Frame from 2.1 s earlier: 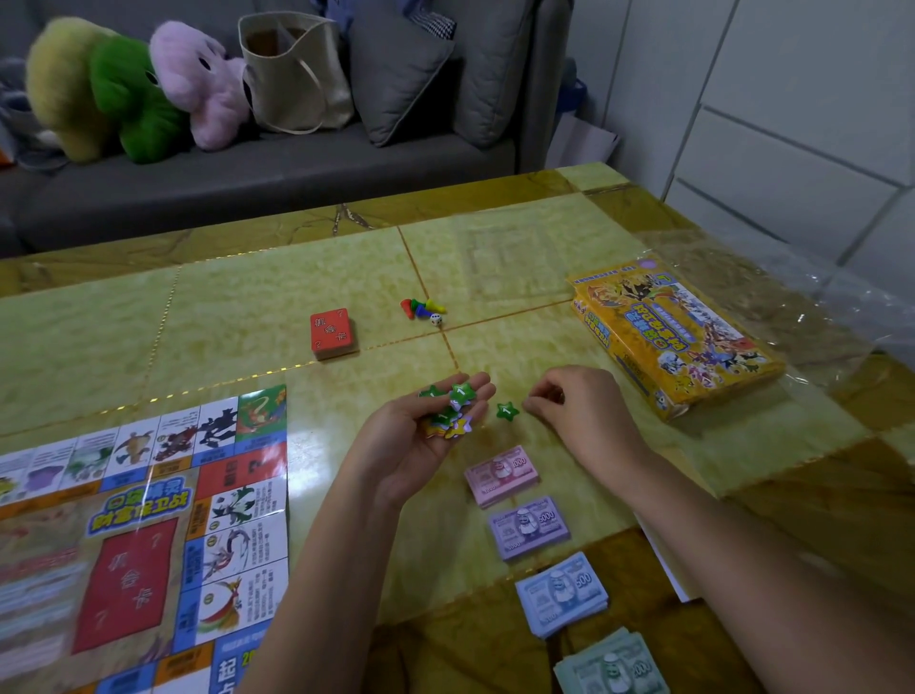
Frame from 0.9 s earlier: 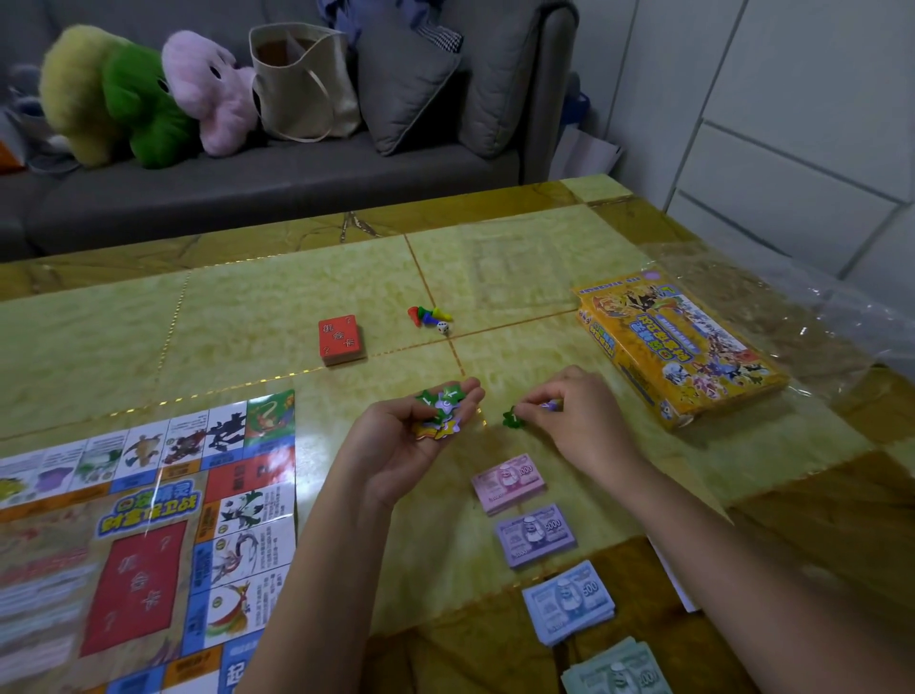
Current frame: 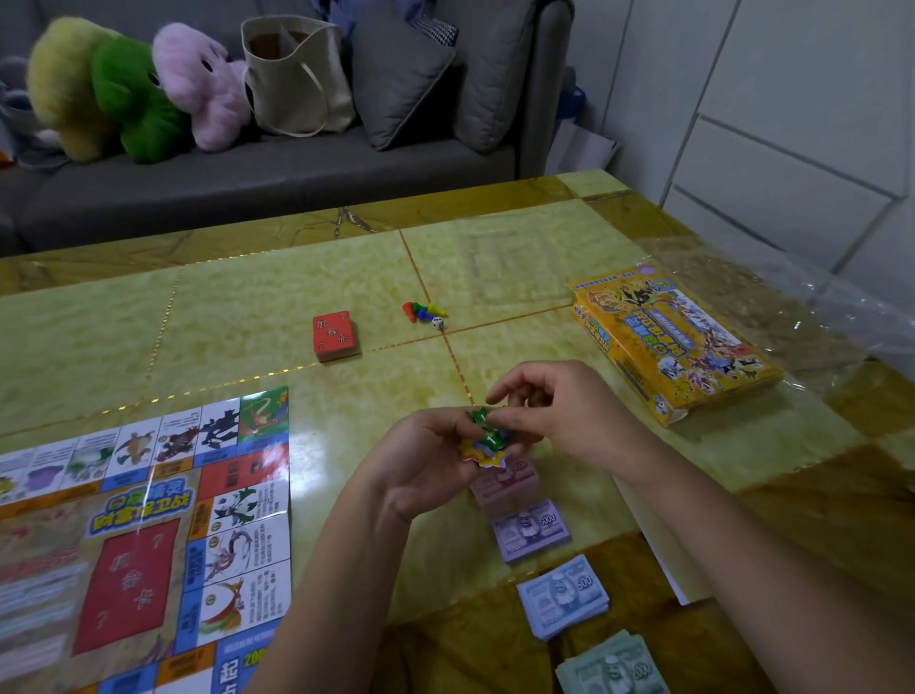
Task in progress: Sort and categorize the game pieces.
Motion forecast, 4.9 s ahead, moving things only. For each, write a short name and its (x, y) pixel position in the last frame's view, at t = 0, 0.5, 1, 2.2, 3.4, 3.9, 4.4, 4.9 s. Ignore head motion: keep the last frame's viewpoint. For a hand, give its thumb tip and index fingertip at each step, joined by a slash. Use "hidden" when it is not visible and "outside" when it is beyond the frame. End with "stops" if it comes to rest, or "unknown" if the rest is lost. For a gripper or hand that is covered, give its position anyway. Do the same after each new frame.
handful of colored star tokens: (486, 439) (495, 444) (425, 406) (466, 418) (465, 420) (463, 419) stops
green star token: (495, 435) (506, 426) (510, 397) hidden hidden hidden hidden hidden
purple star token: hidden hidden (435, 387) (479, 395) (531, 403) stops
left hand: (485, 442)/(532, 428) (501, 428)/(542, 428) (438, 397)/(460, 383) (461, 440)/(502, 405) (467, 443)/(498, 403) (467, 441)/(495, 400) stops
right hand: (488, 421)/(488, 405) (500, 404)/(508, 408) (514, 402)/(515, 399) (481, 397)/(468, 373) (528, 395)/(537, 387) (527, 398)/(533, 391) (516, 403)/(514, 396) (535, 394)/(531, 389)

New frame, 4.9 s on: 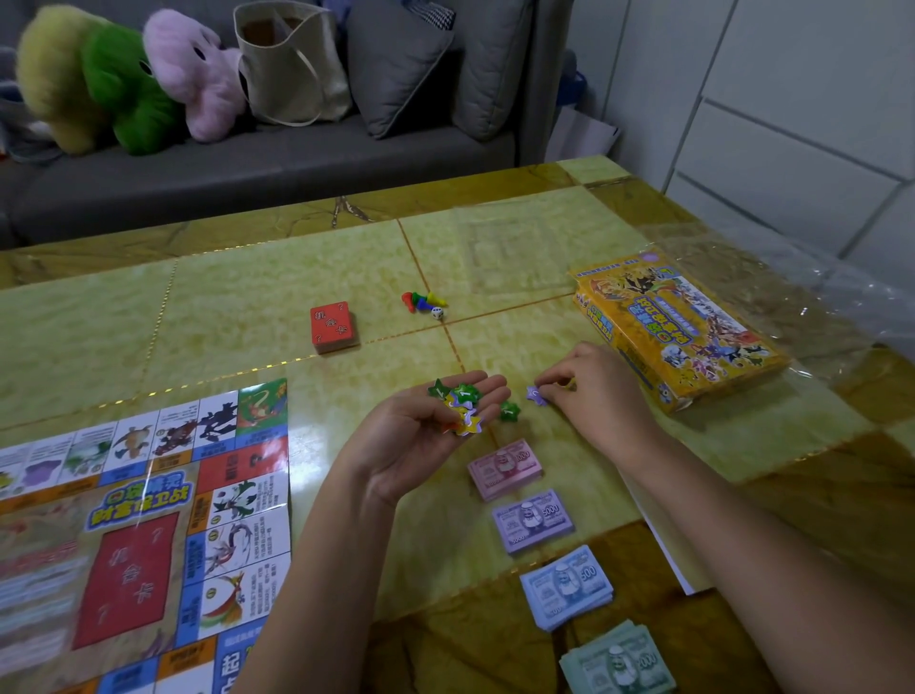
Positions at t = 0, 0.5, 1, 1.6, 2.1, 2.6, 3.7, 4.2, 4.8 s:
handful of colored star tokens: (459, 406) (459, 406) (471, 413) (461, 405) (434, 396) (492, 425) (503, 434) (427, 403) (437, 415)
green star token: hidden (468, 394) (481, 391) (518, 369) (501, 403) hidden hidden hidden hidden
green star token: hidden hidden hidden (439, 389) (411, 384) (471, 400) (517, 398) (524, 417) (524, 417)
left hand: (464, 429)/(492, 386) (465, 429)/(493, 387) (483, 435)/(513, 394) (469, 428)/(498, 380) (439, 416)/(465, 375) (495, 439)/(535, 414) (501, 445)/(542, 415) (429, 415)/(456, 383) (432, 430)/(461, 399)
right hand: (537, 383)/(533, 379) (533, 391)/(530, 386) (475, 402)/(471, 374) (519, 373)/(529, 367) (499, 400)/(502, 393) (474, 393)/(466, 369) (520, 391)/(519, 388) (528, 386)/(537, 377) (513, 396)/(512, 386)

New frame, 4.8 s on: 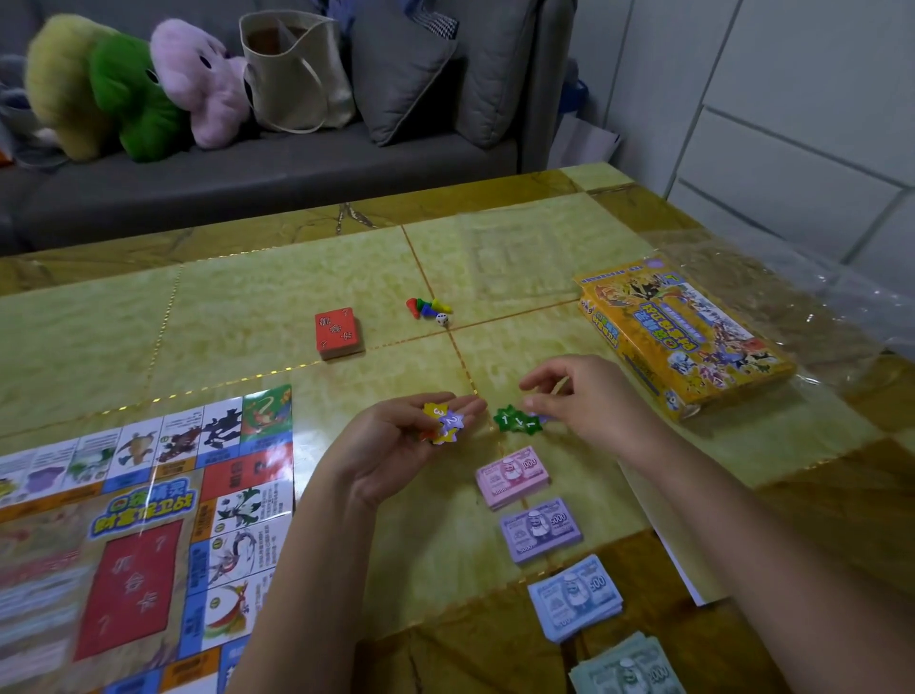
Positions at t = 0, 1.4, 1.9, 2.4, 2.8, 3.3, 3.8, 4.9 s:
handful of colored star tokens: (443, 422) (440, 434) (457, 433) (439, 412) (457, 401) (469, 398) (480, 403) (458, 400)
bunch of purple star tokens: hidden hidden hidden (449, 410) (466, 400) (479, 394) (493, 405) (482, 408)
left hand: (438, 436)/(466, 406) (440, 448)/(466, 417) (452, 446)/(480, 416) (438, 423)/(465, 384) (462, 408)/(487, 369) (476, 411)/(489, 362) (491, 421)/(502, 371) (455, 381)/(470, 357)
right hand: (519, 402)/(518, 393) (494, 411)/(500, 391) (503, 420)/(505, 389) (480, 398)/(481, 383) (465, 424)/(464, 396) (489, 379)/(496, 413) (491, 393)/(493, 404) (486, 406)/(487, 404)

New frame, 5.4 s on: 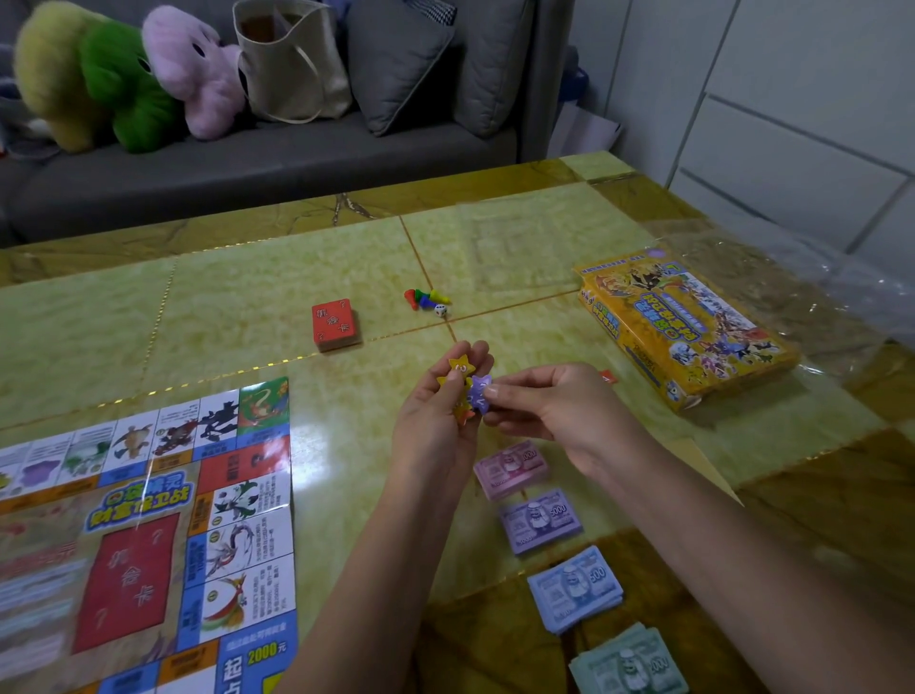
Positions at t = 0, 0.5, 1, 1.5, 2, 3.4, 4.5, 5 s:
handful of colored star tokens: (463, 389) (462, 394) (457, 395) (455, 398) (472, 396) (486, 401) (496, 424) (493, 429)
bunch of purple star tokens: (479, 392) (495, 382) (550, 385) (541, 398) stops
bunch of yellow star tokens: hidden hidden (458, 386) (458, 389) (474, 391) (496, 390) (518, 389) (513, 388)
left hand: (462, 367)/(474, 343) (459, 375)/(469, 351) (457, 381)/(471, 359) (455, 381)/(471, 361) (472, 413)/(497, 371) (493, 404)/(506, 366) (504, 406)/(535, 383) (507, 408)/(528, 391)
right hand: (479, 392)/(481, 390) (495, 382)/(502, 376) (558, 381)/(550, 372) (536, 409)/(545, 381) (515, 371)/(521, 363) (514, 380)/(517, 380) (521, 380)/(529, 375) (523, 386)/(516, 373)

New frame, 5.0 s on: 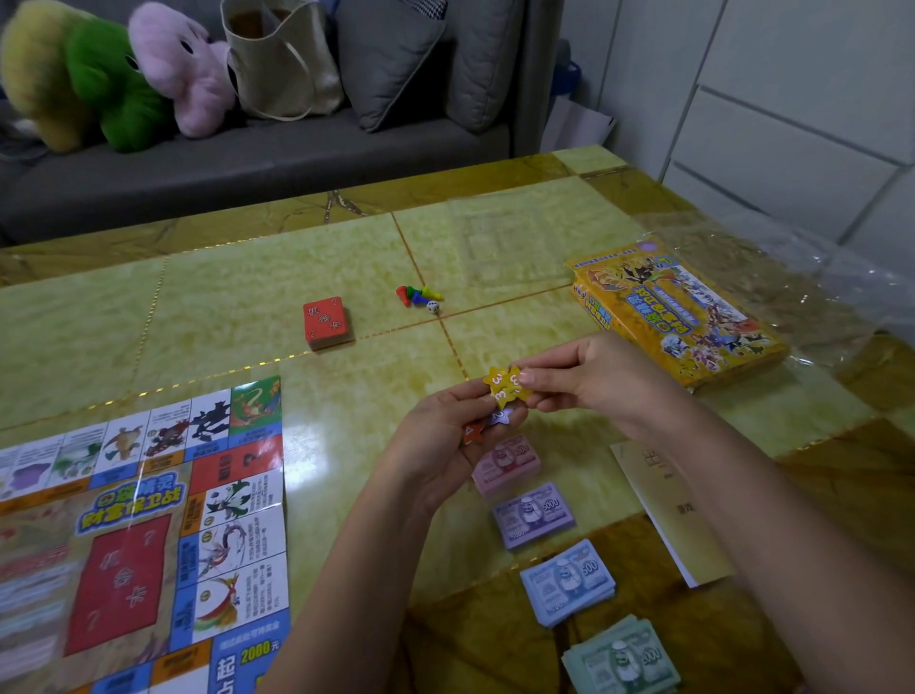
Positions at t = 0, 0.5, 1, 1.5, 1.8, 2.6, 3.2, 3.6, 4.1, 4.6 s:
handful of colored star tokens: (485, 425) (489, 426) (493, 427) (497, 429) (501, 430) (467, 412) (463, 409) (479, 410) (463, 393) (458, 399)
bunch of yellow star tokens: (505, 384) (499, 389) (510, 389) (505, 394) (501, 394) (591, 350) (567, 381) stops
purple star token: hidden hidden hidden hidden hidden (479, 402) (475, 397) (489, 390) (541, 356) (535, 390)
red star token: hidden hidden hidden hidden hidden (457, 422) (453, 421) (479, 418) (464, 391) (464, 390)
left hand: (499, 403)/(520, 386) (500, 406)/(526, 388) (503, 405)/(526, 393) (506, 407)/(528, 397) (507, 410)/(531, 403) (473, 408)/(500, 375) (462, 417)/(490, 371) (480, 423)/(501, 362) (474, 396)/(477, 353) (462, 387)/(479, 361)
right hand: (515, 381)/(508, 368) (498, 382)/(496, 378) (506, 374)/(502, 375) (505, 381)/(496, 375) (508, 387)/(491, 377) (594, 340)/(580, 332) (565, 353)/(564, 347) (490, 385)/(489, 370) (544, 356)/(538, 348) (527, 370)/(537, 366)

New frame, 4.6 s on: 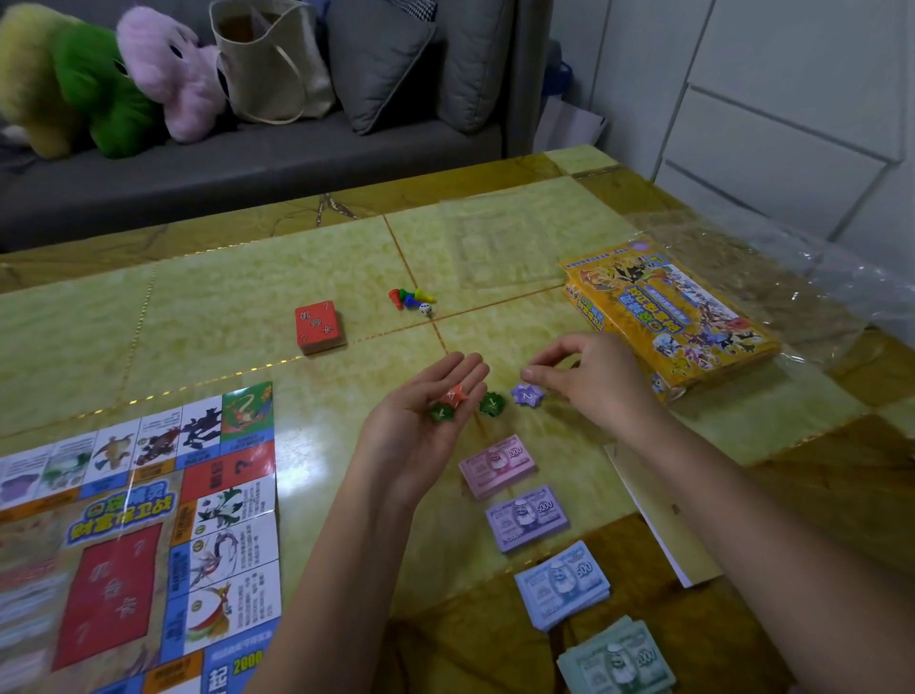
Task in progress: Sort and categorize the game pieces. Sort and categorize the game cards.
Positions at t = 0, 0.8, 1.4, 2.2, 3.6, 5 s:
green star token: (443, 412) (468, 419) (496, 378) (489, 389) hidden hidden
red star token: (456, 393) hidden hidden (590, 370) hidden hidden
left hand: (455, 390)/(472, 364) (458, 383)/(493, 363) (488, 385)/(494, 387) (485, 381)/(481, 399) (413, 420)/(415, 449) (217, 501)/(233, 498)
right hand: (519, 372)/(530, 367) (468, 430)/(463, 407) (497, 386)/(506, 375) (595, 355)/(587, 356) (535, 370)/(550, 387) (258, 397)/(274, 323)

